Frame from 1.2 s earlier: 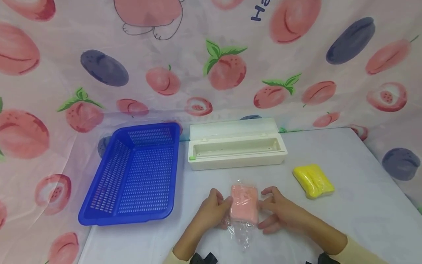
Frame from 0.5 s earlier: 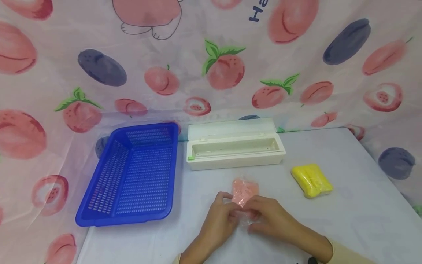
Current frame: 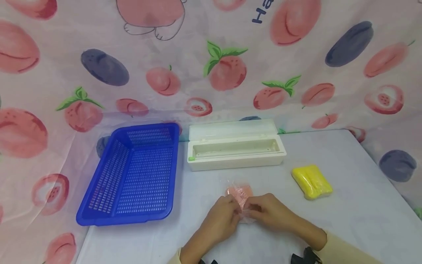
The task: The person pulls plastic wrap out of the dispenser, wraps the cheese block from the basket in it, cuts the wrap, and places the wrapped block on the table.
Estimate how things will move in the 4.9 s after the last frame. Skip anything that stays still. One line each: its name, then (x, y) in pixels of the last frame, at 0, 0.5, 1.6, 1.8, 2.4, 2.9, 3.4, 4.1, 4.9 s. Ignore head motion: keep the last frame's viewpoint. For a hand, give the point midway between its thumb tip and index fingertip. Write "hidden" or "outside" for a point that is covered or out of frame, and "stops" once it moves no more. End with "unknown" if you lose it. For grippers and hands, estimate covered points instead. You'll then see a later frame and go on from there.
pink block in plastic wrap: (241, 200) (240, 202) (242, 202) (241, 203) (241, 207) (243, 208) stops
left hand: (240, 214) (236, 213) (239, 215) (242, 213) (242, 204) (241, 203) (241, 206) (240, 202) (242, 220)
right hand: (246, 213) (245, 215) (255, 208) (262, 201) (265, 205) (254, 224) (246, 216) (247, 205) (245, 208)

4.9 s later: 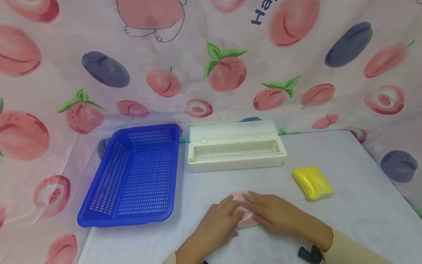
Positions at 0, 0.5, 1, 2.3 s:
pink block in plastic wrap: (245, 209) (250, 215) (256, 208) (284, 183)
left hand: (243, 221) (247, 214) (253, 200) (277, 180)
right hand: (246, 209) (251, 215) (262, 198) (291, 186)

